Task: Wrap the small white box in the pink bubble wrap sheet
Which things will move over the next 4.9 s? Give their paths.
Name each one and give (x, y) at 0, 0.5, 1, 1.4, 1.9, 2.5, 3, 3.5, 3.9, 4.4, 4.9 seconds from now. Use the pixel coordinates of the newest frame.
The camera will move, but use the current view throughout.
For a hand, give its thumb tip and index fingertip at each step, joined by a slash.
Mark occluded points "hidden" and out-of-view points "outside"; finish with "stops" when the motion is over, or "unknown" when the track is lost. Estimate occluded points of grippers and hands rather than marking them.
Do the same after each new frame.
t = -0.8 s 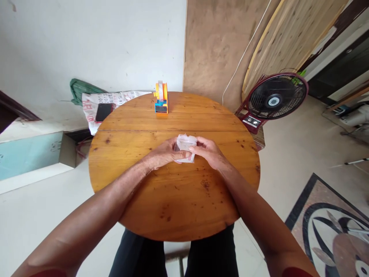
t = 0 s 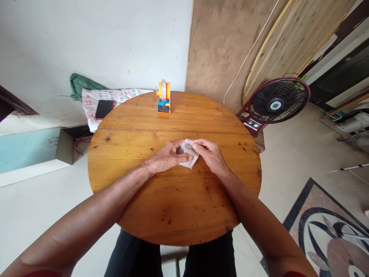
small white box in pink bubble wrap: (188, 153) (188, 154) (190, 154) (192, 156) (188, 154) (186, 154) (182, 151) (182, 146) (186, 149) (187, 147) (190, 150)
left hand: (194, 158)/(194, 151) (195, 158)/(194, 151) (195, 160)/(195, 151) (195, 166)/(200, 151) (194, 159)/(195, 150) (194, 143)/(192, 143) (190, 138)/(187, 143) (185, 133)/(185, 135) (189, 137)/(190, 137) (190, 149)/(191, 137) (195, 152)/(193, 139)
right hand: (193, 145)/(190, 146) (194, 145)/(192, 148) (200, 144)/(199, 141) (205, 141)/(202, 145) (198, 146)/(194, 149) (194, 149)/(187, 148) (186, 156)/(183, 144) (194, 154)/(194, 141) (186, 158)/(193, 135) (189, 158)/(195, 137) (199, 152)/(198, 142)

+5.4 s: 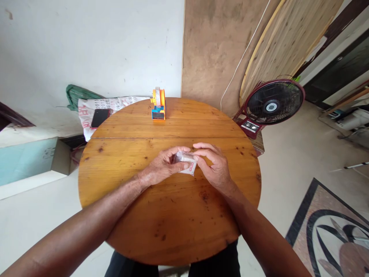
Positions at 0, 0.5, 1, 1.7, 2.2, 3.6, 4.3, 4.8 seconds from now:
small white box in pink bubble wrap: (187, 162) (187, 163) (184, 163) (180, 163) (180, 157) (179, 161) (177, 164) (178, 161)
left hand: (190, 166)/(191, 152) (192, 168)/(192, 156) (188, 161)/(188, 153) (183, 150)/(187, 151) (183, 154)/(182, 140) (179, 150)/(177, 147) (181, 153)/(179, 146) (163, 146)/(166, 143)
right hand: (198, 155)/(193, 156) (199, 155)/(194, 156) (193, 160)/(185, 160) (187, 162)/(182, 157) (192, 164)/(194, 143) (184, 169)/(184, 147) (181, 170)/(179, 154) (201, 141)/(194, 143)

